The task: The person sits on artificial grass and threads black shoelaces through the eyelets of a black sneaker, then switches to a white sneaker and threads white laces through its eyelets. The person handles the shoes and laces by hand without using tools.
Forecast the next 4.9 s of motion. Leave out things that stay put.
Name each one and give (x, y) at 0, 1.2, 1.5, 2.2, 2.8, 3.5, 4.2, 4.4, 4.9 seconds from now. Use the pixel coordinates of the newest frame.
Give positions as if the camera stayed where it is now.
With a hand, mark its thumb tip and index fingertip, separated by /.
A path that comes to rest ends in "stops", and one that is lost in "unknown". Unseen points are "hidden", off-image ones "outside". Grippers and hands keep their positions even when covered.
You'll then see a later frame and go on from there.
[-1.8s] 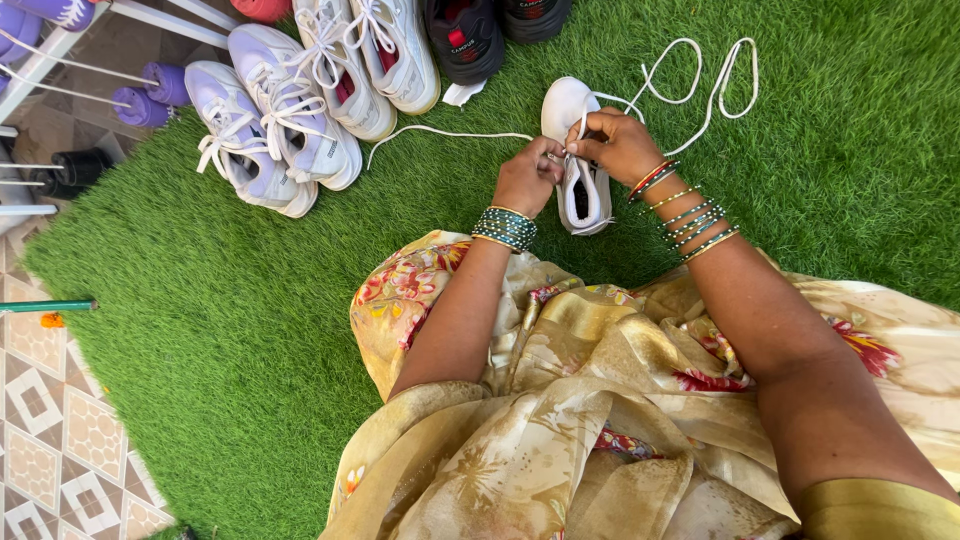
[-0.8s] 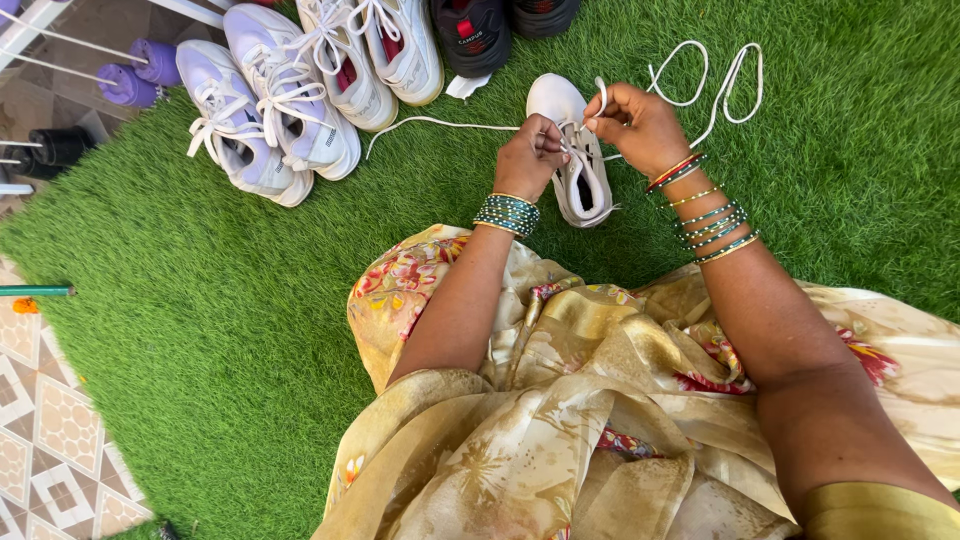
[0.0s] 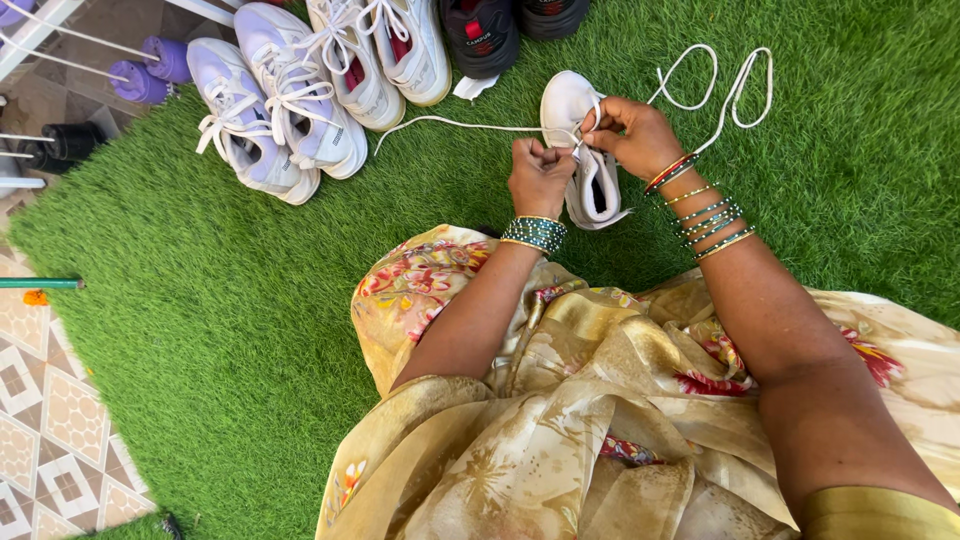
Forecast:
left hand: (569, 154)/(545, 151) (568, 160)/(546, 157) (567, 160)/(548, 158) (570, 161)/(556, 156) (570, 161)/(559, 158) (572, 165)/(555, 155) (571, 150)/(558, 141) (561, 137)/(549, 128) (350, 307)/(353, 299)
right hand: (588, 140)/(586, 129) (585, 144)/(582, 134) (584, 149)/(581, 139) (583, 152)/(578, 139) (582, 151)/(582, 142) (577, 151)/(577, 139) (584, 196)/(592, 142) (580, 198)/(594, 145) (596, 177)/(619, 128)

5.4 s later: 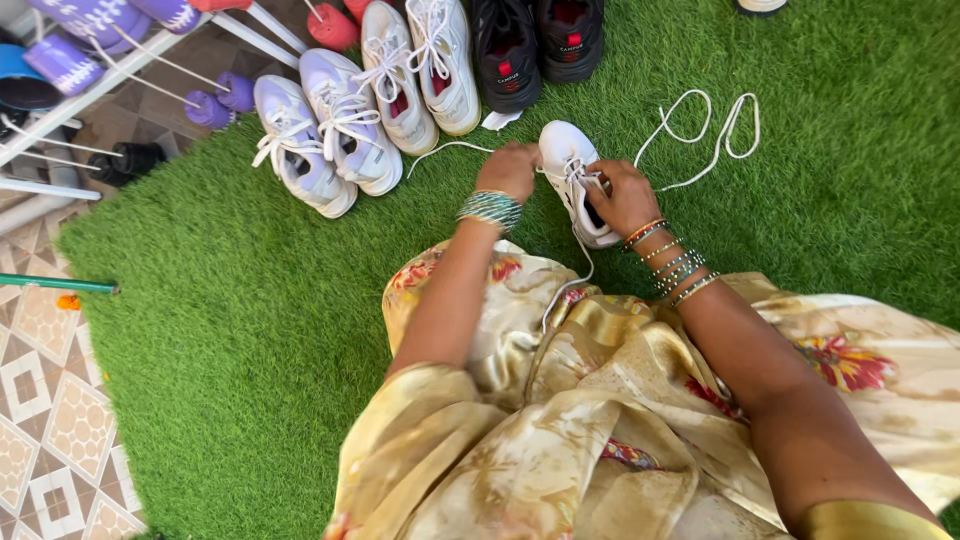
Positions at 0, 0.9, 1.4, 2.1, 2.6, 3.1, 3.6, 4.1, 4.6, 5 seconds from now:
left hand: (530, 170)/(541, 163) (479, 177)/(477, 181) (263, 171)/(277, 172) (557, 230)/(554, 206) (568, 168)/(568, 173) (587, 161)/(580, 157) (582, 168)/(584, 164) (588, 176)/(584, 168) stops
right hand: (589, 187)/(593, 168) (593, 183)/(596, 170) (598, 185)/(596, 172) (588, 189)/(590, 179) (602, 183)/(605, 178) stops

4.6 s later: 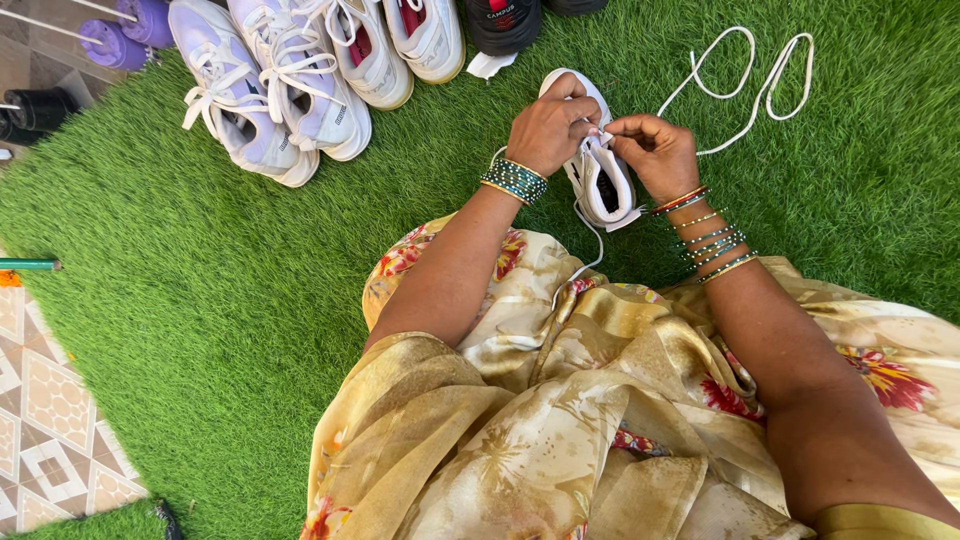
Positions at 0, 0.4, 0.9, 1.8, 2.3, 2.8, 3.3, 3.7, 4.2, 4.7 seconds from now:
white sneaker: (593, 152) (592, 151) (595, 151) (594, 149) (593, 152) (593, 150) (593, 147) (589, 147) (595, 128) (596, 126)
left hand: (596, 130)/(592, 123) (597, 128)/(594, 123) (601, 135)/(600, 128) (594, 141)/(597, 132) (603, 142)/(600, 131) (602, 136)/(602, 123) (598, 136)/(601, 129) (601, 133)/(604, 129) (602, 115)/(604, 112) (590, 127)/(584, 91)
right hand: (614, 140)/(610, 128) (612, 142)/(608, 130) (613, 142)/(618, 130) (608, 146)/(610, 134) (612, 144)/(622, 132) (610, 142)/(619, 128) (615, 139)/(624, 125) (668, 151)/(660, 125) unknown

